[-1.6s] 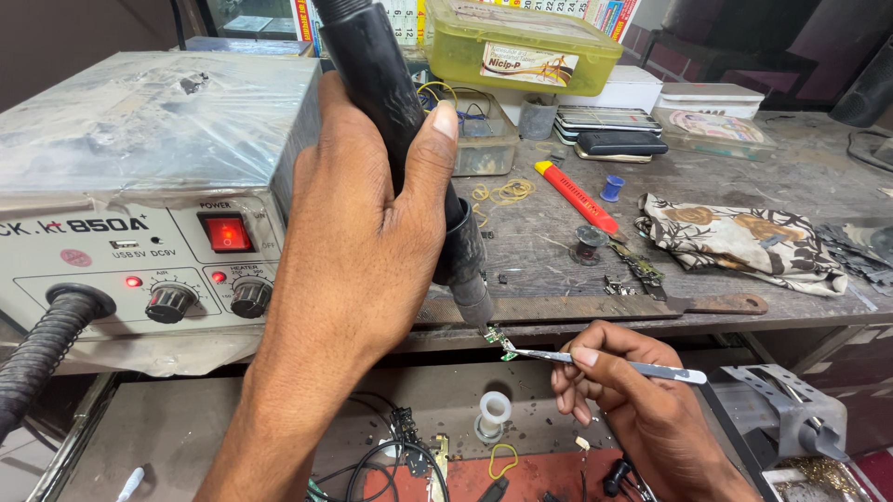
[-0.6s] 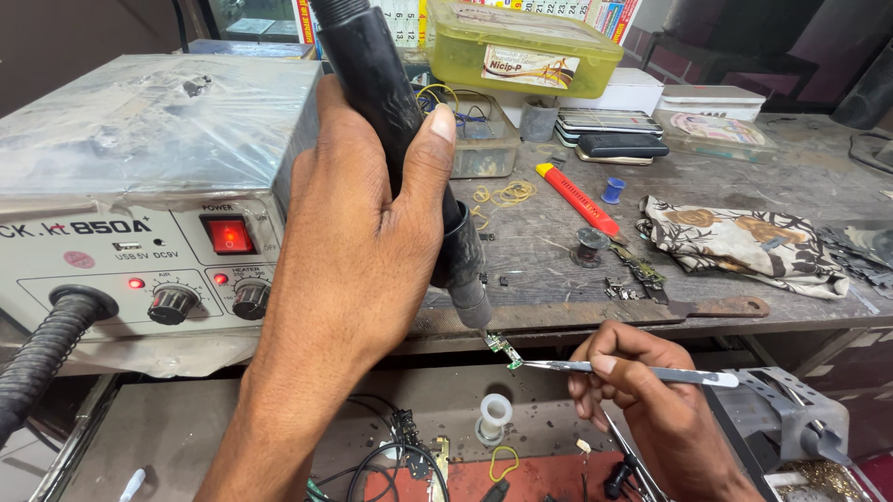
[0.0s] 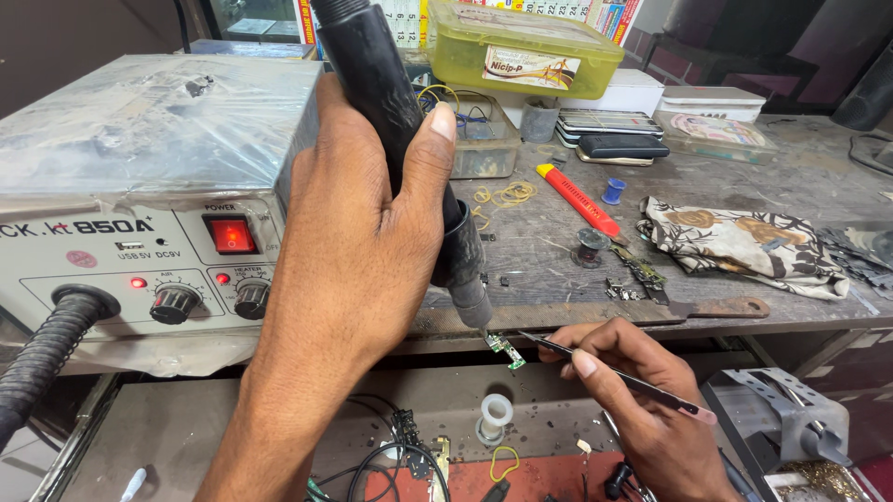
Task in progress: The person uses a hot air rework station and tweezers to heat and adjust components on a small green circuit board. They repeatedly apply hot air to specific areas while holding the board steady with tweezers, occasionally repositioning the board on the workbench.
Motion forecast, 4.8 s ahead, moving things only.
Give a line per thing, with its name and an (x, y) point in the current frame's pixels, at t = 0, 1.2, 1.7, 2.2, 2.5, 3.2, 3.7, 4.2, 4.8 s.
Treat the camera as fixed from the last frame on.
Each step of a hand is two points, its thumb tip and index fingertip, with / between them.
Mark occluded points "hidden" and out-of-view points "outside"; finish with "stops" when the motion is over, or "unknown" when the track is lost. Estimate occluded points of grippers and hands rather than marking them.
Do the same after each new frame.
metal tweezers: (619, 375) (621, 374) (619, 375) (620, 374) (622, 374) (618, 372) (606, 375) (607, 398) (597, 396)
left hand: (439, 112)/(401, 104) (444, 120)/(403, 105) (449, 125)/(408, 124) (448, 123)/(407, 120) (449, 124)/(409, 123) (447, 121)/(406, 116) (448, 122)/(405, 122) (447, 121)/(405, 111) (445, 123)/(408, 108)
right hand: (580, 359)/(575, 366) (591, 360)/(572, 374) (592, 360)/(574, 376) (594, 363)/(575, 379) (594, 363)/(577, 381) (590, 356)/(575, 366) (575, 361)/(559, 367) (578, 381)/(577, 374) (569, 379)/(578, 362)

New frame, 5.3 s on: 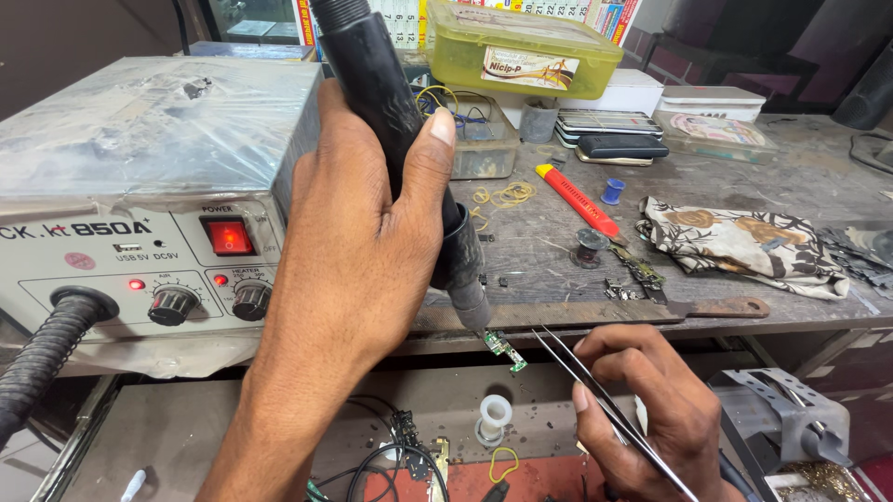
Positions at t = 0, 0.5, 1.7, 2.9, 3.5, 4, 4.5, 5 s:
metal tweezers: (614, 411) (642, 364) (600, 364) (597, 368) (604, 367) (596, 381) (600, 368) (609, 378)
right hand: (583, 392)/(596, 385) (600, 367)/(622, 361) (579, 368)/(581, 355) (571, 378)/(572, 362) (577, 375)/(582, 359) (567, 390)/(568, 369) (570, 379)/(576, 357) (579, 388)/(584, 366)

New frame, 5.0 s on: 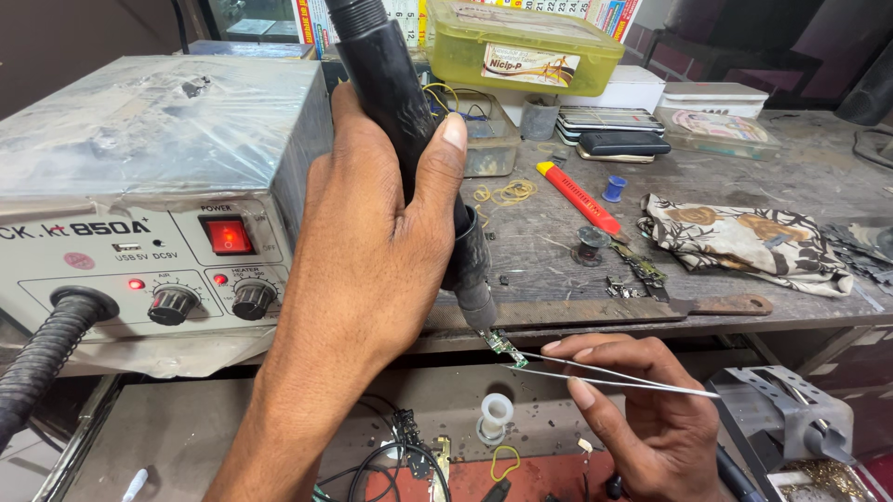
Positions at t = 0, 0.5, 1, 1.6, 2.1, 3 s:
metal tweezers: (611, 376) (634, 382) (634, 362) (637, 368) (629, 377) (603, 399)
right hand: (581, 387)/(585, 365) (598, 382)/(604, 358) (607, 367)/(599, 345) (637, 357)/(609, 332) (586, 382)/(598, 354) (554, 395)/(569, 374)

